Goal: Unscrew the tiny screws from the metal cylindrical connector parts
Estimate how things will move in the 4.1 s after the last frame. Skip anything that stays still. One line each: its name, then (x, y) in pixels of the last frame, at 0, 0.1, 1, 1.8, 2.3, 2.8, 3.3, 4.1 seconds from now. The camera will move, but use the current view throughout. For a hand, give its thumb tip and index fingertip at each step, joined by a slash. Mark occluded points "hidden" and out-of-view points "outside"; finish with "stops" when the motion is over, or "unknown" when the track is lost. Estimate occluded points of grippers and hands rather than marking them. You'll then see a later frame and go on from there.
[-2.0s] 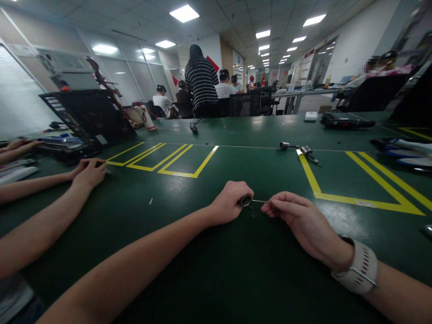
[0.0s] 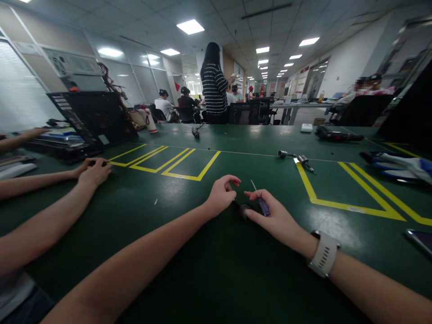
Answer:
purple-handled screwdriver: (261, 202) (248, 205) (271, 180) (352, 171) (338, 156) (309, 163) (307, 179) (293, 209)
metal cylindrical connector: (242, 210) (239, 205) (264, 187) (337, 180) (342, 182) (348, 184) stops
metal cylindrical connector: (304, 161) (304, 161) (304, 161) (304, 161) (304, 161) (301, 159) (290, 175) (254, 207)
left hand: (232, 195)/(241, 184) (229, 191)/(235, 182) (228, 191)/(234, 183) (230, 192)/(235, 184) (230, 192)/(236, 185) (231, 192)/(237, 184) (236, 194)/(242, 187) (256, 214)/(261, 201)
right hand: (247, 211)/(249, 202) (239, 215)/(238, 206) (265, 197)/(263, 197) (332, 188)/(336, 183) (318, 169)/(324, 166) (302, 164)/(304, 161) (296, 180)/(297, 177) (279, 208)/(274, 206)

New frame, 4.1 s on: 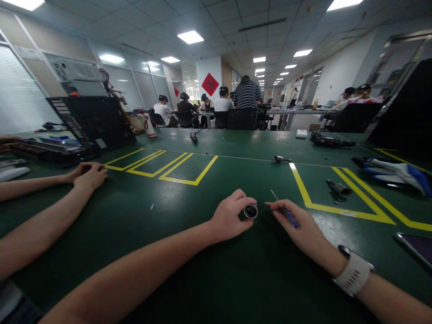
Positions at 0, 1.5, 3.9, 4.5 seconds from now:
purple-handled screwdriver: (288, 213) (285, 224) hidden (334, 250)
left hand: (252, 219)/(257, 206) (257, 217)/(248, 218) (254, 224)/(255, 220) (253, 220)/(254, 214)
right hand: (274, 212)/(270, 210) (269, 217)/(264, 222) unknown

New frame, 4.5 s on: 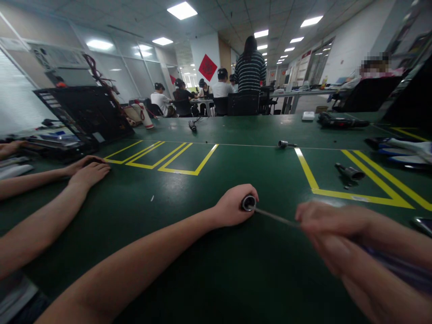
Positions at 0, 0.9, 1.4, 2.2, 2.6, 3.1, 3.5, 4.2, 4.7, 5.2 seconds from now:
purple-handled screwdriver: (351, 245) (290, 218) (272, 206) (282, 210) (288, 215) (302, 214) (271, 254) (270, 239) (297, 228) (296, 213)
metal cylindrical connector: (248, 203) (250, 207) (245, 200) (246, 200) (249, 206) (248, 201) (228, 181) (237, 185) (248, 201) (252, 206)
left hand: (254, 209)/(256, 203) (250, 208)/(253, 209) (248, 203)/(249, 203) (247, 203)/(250, 202) (248, 205)/(252, 206) (246, 203)/(249, 197) (235, 180)/(228, 177) (245, 189)/(244, 184) (252, 204)/(253, 203) (252, 208)/(256, 209)
right hand: (313, 251)/(296, 230) (273, 214)/(267, 224) (281, 200)/(271, 203) (288, 199)/(283, 209) (276, 208)/(267, 215) (285, 206)/(278, 212) (258, 255)/(243, 253) (262, 243)/(248, 237) (282, 223)/(271, 219) (278, 210)/(273, 215)

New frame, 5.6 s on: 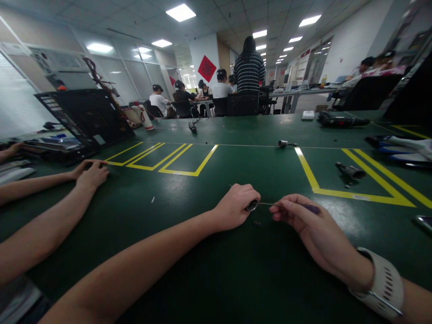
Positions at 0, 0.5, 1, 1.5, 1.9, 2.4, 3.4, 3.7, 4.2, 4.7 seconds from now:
purple-handled screwdriver: (294, 206) (301, 211) (300, 212) (301, 212) (305, 210) (297, 206) (246, 186) (233, 192) (280, 173) (321, 165)
metal cylindrical connector: (252, 205) (250, 210) (252, 207) (254, 212) (254, 214) (255, 221) (244, 216) (237, 202) (281, 183) (319, 176)
left hand: (251, 206)/(256, 207) (250, 205)/(256, 206) (252, 208)/(257, 207) (258, 218)/(263, 214) (260, 221)/(262, 217) (260, 234)/(266, 223) (235, 176)/(239, 180) (222, 169)/(228, 173) (230, 174)/(235, 179) (234, 176)/(238, 181)
right hand: (283, 199)/(279, 204) (287, 200)/(286, 209) (284, 203)/(284, 213) (281, 204)/(283, 214) (291, 200)/(292, 209) (281, 199)/(273, 197) (237, 233)/(241, 211) (237, 219)/(238, 212) (281, 190)/(284, 188) (318, 180)/(323, 184)

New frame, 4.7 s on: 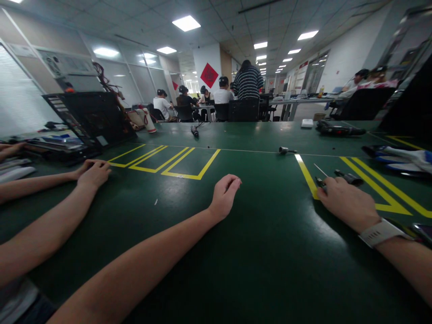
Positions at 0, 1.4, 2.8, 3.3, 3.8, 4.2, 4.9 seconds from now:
purple-handled screwdriver: (321, 172) hidden (314, 188) (294, 214) (275, 206) (289, 209) (286, 208)
metal cylindrical connector: (320, 183) hidden (336, 190) stops
metal cylindrical connector: (283, 150) hidden (254, 199) (251, 204) stops
left hand: (238, 180)/(242, 186) (240, 177)/(243, 184) (265, 214)/(256, 200) (260, 208)/(254, 206) (258, 206)/(252, 207) stops

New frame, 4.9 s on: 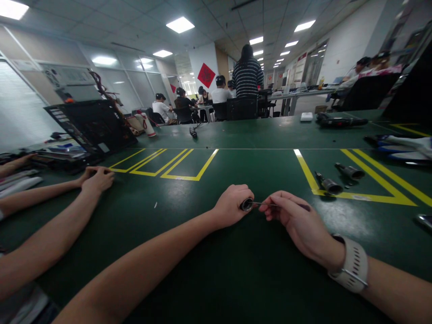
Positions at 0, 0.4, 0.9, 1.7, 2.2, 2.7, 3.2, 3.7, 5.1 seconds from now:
purple-handled screwdriver: (280, 206) (275, 205) (274, 205) (284, 208) (278, 230) (272, 205) (281, 205) (288, 208) (287, 227)
right hand: (271, 195)/(267, 203) (271, 195)/(267, 204) (269, 196)/(265, 204) (277, 197)/(276, 209) (262, 218)/(258, 227) (270, 195)/(265, 204) (273, 194)/(269, 204) (279, 200)/(278, 211) (267, 215)/(264, 226)

